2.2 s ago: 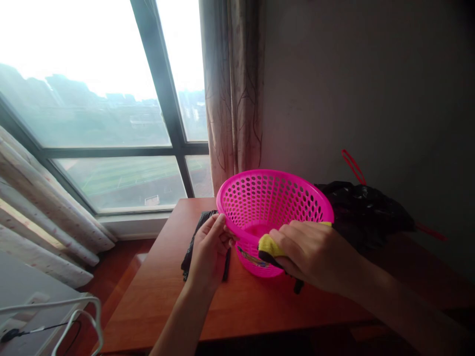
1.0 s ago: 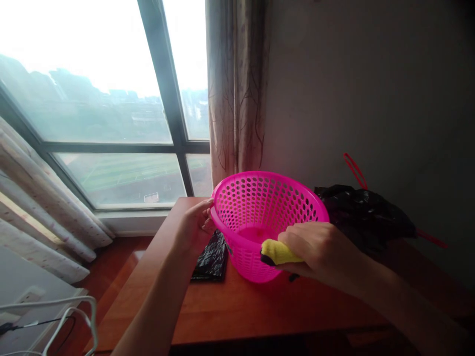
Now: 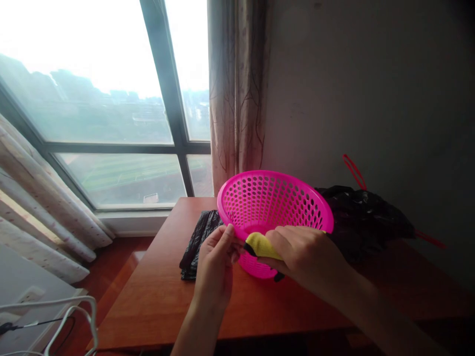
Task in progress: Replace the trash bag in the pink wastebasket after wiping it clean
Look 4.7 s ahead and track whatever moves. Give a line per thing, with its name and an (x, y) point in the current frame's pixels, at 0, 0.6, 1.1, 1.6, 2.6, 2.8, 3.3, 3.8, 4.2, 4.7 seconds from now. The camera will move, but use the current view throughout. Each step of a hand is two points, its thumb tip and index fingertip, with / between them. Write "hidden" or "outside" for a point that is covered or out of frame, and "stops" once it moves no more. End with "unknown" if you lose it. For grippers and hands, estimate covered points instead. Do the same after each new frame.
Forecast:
yellow cloth with black trim: (263, 247) (279, 246) (273, 242) (272, 243) (273, 246) (271, 246) (284, 239) (282, 235) stops
left hand: (236, 227)/(236, 238) (224, 205)/(223, 213) (253, 238)/(253, 238) (254, 239)/(252, 241) (253, 241)/(250, 243) (253, 242)/(249, 243) (234, 215)/(230, 224) (229, 216)/(230, 219) (256, 230)/(253, 233) (255, 230)/(251, 232)
right hand: (260, 255)/(277, 253) (273, 255)/(288, 248) (267, 251)/(285, 246) (266, 251)/(283, 246) (266, 252)/(284, 250) (266, 254)/(283, 250) (280, 250)/(291, 241) (276, 243)/(292, 238) stops

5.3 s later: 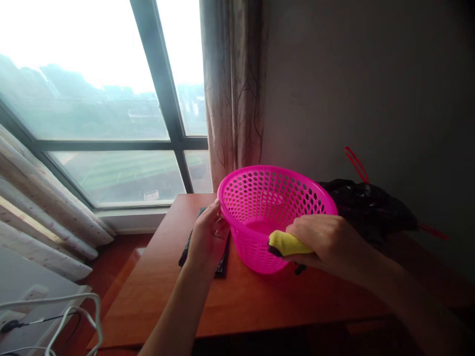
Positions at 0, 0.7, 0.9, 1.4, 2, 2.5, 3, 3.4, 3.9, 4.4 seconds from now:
yellow cloth with black trim: (287, 245) (273, 245) (270, 245) (284, 251) (275, 247) (274, 248) (274, 247) (288, 255) (271, 249) (277, 253)
left hand: (224, 202)/(221, 206) (249, 231)/(254, 241) (247, 229)/(250, 239) (219, 199)/(215, 206) (238, 230)/(245, 245) (246, 233)/(249, 243) (242, 229)/(243, 238) (218, 205)/(214, 212) (239, 238)/(240, 239) (236, 229)/(234, 236)
right hand: (284, 253)/(293, 247) (271, 249)/(290, 250) (268, 251)/(285, 252) (281, 261)/(295, 254) (272, 253)/(291, 252) (271, 252)/(288, 253) (272, 253)/(288, 252) (284, 270)/(291, 254) (267, 255)/(285, 254) (275, 261)/(286, 255)

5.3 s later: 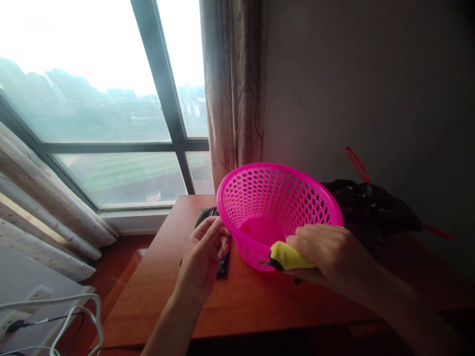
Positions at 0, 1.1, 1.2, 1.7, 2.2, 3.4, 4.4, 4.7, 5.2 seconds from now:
pink perforated wastebasket: (276, 215) (276, 220) (279, 219) (284, 217) (277, 219) (275, 211) (280, 206) stops
yellow cloth with black trim: (289, 257) (299, 260) (296, 259) (278, 255) (301, 254) hidden (275, 260) (278, 261) (293, 264)
left hand: (224, 222)/(226, 227) (219, 211)/(221, 213) (223, 216)/(225, 219) (256, 241)/(255, 248) unknown
right hand: (284, 269)/(291, 254) (295, 270)/(299, 254) (292, 269)/(298, 256) (278, 260)/(289, 257) (300, 263)/(303, 252) unknown

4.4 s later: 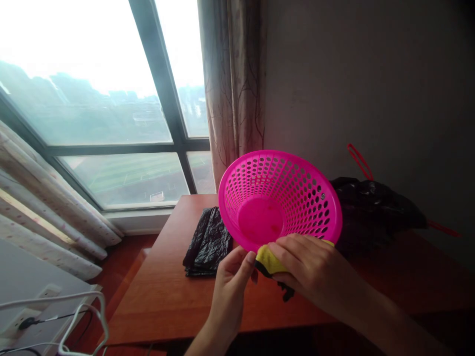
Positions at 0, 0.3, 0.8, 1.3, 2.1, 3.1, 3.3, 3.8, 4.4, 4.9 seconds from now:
pink perforated wastebasket: (279, 206) (280, 205) (282, 208) (283, 206) (274, 212) (275, 213) (276, 213) (272, 218) (275, 216) (270, 224)
yellow cloth with black trim: (275, 260) (278, 261) (292, 264) (281, 259) (293, 268) (279, 264) (274, 263) (290, 275) (268, 272) (300, 279)
left hand: (253, 255)/(260, 258) (249, 249)/(253, 257) (227, 226)/(233, 234) (253, 249)/(259, 261) (212, 215)/(215, 230) (237, 244)/(239, 255) (238, 245)/(240, 258) (211, 214)/(211, 227) (238, 261)/(238, 263) (207, 217)/(207, 228)
right hand: (273, 271)/(268, 251) (281, 269)/(273, 251) (297, 269)/(285, 256) (285, 263)/(274, 251) (303, 264)/(286, 262) (271, 278)/(276, 258) (264, 278)/(278, 264) (291, 272)/(288, 265) (277, 265)/(270, 262) (296, 281)/(292, 266)

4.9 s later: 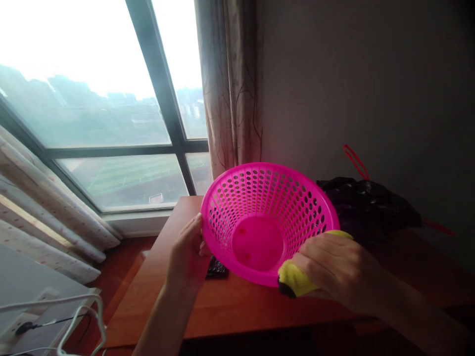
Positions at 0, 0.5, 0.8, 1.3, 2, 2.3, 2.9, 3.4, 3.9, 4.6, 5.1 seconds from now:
pink perforated wastebasket: (269, 223) (279, 210) (279, 209) (277, 219) (272, 215) (277, 216) (284, 221) (282, 226) (285, 225) (289, 228) (277, 227)
yellow cloth with black trim: (298, 278) (275, 268) (275, 269) (286, 259) (289, 257) (273, 258) (259, 249) (295, 189) (260, 247) (269, 209) (289, 190)
left hand: (206, 218)/(206, 228) (242, 250)/(244, 251) (241, 243)/(242, 250) (239, 236)/(238, 254) (231, 231)/(232, 247) (237, 234)/(237, 253) (245, 237)/(241, 257) (247, 225)/(238, 243) (250, 229)/(241, 249) (254, 234)/(244, 252) (250, 231)/(237, 250)
right hand: (295, 280)/(291, 265) (275, 268)/(274, 258) (272, 278)/(271, 259) (286, 266)/(282, 247) (304, 273)/(277, 260) (282, 273)/(261, 252) (261, 254)/(248, 232) (301, 203)/(281, 194) (262, 257)/(249, 253) (267, 215)/(261, 204) (287, 205)/(271, 196)

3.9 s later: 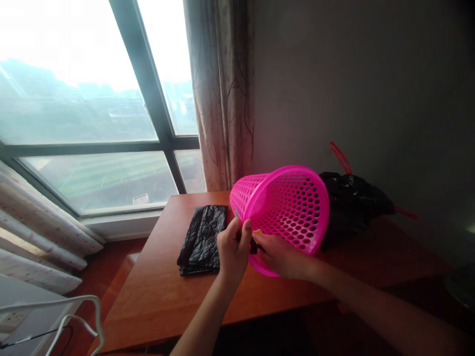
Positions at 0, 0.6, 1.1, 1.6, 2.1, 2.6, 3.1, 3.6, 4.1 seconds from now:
pink perforated wastebasket: (281, 218) (284, 220) (273, 220) (287, 219) (284, 219) (267, 192) (265, 191) (272, 197) (275, 193)
yellow cloth with black trim: (256, 240) (265, 203) (282, 186) (256, 228) (290, 184) (267, 228) (309, 192) (282, 230) (287, 230)
left hand: (247, 223)/(239, 242) (252, 227)/(242, 245) (248, 225)/(236, 243) (245, 222)/(238, 243) (249, 225)/(241, 246) (228, 191)/(229, 210) (235, 179)/(234, 191) (237, 181)/(234, 200) (292, 206)/(288, 198)
right hand: (259, 249)/(247, 246) (263, 209)/(257, 199) (280, 200)/(265, 191) (258, 237)/(252, 235) (303, 179)/(300, 179) (282, 236)/(259, 233) (312, 215)/(311, 195) (280, 243)/(276, 231) (283, 238)/(287, 227)

